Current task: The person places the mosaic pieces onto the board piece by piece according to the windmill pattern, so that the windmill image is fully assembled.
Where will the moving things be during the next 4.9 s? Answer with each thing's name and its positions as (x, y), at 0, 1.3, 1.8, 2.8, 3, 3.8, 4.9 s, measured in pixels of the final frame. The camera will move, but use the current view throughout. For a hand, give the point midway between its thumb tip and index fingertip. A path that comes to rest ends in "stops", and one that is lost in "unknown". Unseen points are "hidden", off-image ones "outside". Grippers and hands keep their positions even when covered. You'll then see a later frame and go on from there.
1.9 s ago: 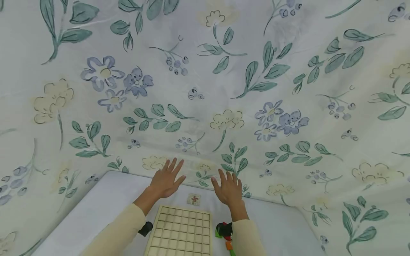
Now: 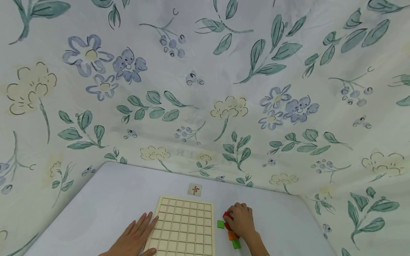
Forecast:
red quarter-circle mosaic piece: (226, 215) (207, 205) (196, 206) (186, 211) stops
right hand: (222, 217) (203, 206) (191, 204) (182, 212) (182, 211) (201, 211) (226, 222)

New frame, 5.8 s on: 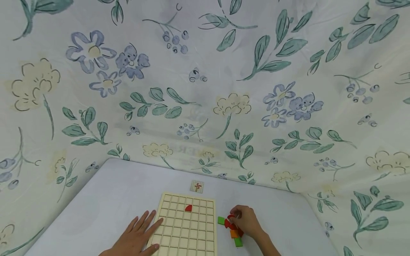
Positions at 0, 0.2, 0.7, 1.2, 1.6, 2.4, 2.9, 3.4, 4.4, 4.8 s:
red quarter-circle mosaic piece: (232, 217) (230, 211) (218, 210) (211, 207) (204, 208) (189, 212) stops
right hand: (225, 218) (224, 213) (213, 211) (204, 207) (199, 208) (185, 211) (183, 213) (183, 215) (204, 219) (212, 221)

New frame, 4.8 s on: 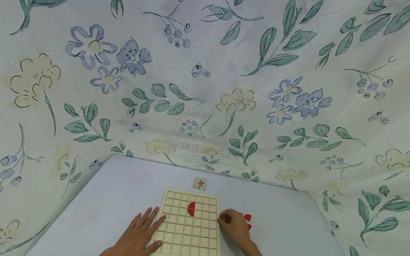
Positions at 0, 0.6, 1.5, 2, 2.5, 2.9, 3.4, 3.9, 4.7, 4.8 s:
red quarter-circle mosaic piece: hidden (231, 219) (230, 220) (224, 214) (218, 209) (209, 210) (201, 212) (197, 214) stops
right hand: (215, 219) (224, 221) (222, 219) (217, 215) (212, 207) (205, 209) (196, 209) (195, 211) (193, 213) (194, 214)

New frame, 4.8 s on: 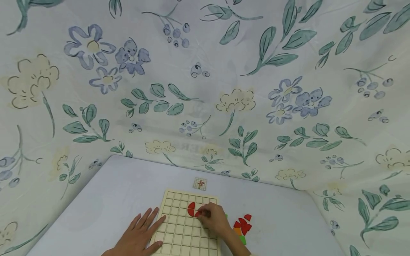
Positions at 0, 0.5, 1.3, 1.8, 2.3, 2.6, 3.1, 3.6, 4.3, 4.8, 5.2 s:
red quarter-circle mosaic piece: (245, 230) (245, 230) hidden hidden hidden hidden (249, 227) (249, 227) (249, 230) (248, 221) (244, 217)
right hand: (194, 214) (199, 214) (214, 220) (223, 225) (230, 228) (234, 230) (241, 229) (244, 230) (242, 230) (241, 223) (236, 219)

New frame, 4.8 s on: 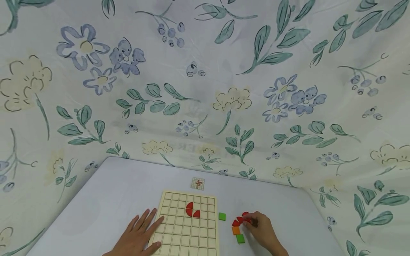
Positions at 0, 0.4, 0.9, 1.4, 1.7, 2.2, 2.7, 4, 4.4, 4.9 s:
red quarter-circle mosaic piece: (246, 220) (242, 216) (235, 211) (222, 211) (216, 212) (208, 215) (203, 215) stops
right hand: (239, 221) (234, 218) (227, 212) (216, 212) (211, 213) (203, 214) (198, 215) stops

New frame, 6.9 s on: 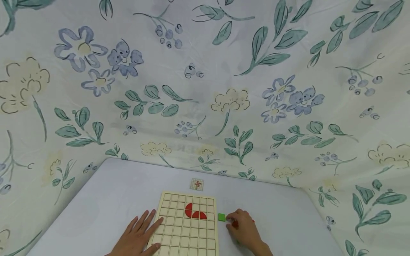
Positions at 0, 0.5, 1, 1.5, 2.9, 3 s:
red quarter-circle mosaic piece: (234, 223) (235, 224) (235, 225) (233, 225) (202, 217) (199, 217)
right hand: (222, 224) (230, 226) (231, 227) (228, 225) (198, 217) (195, 217)

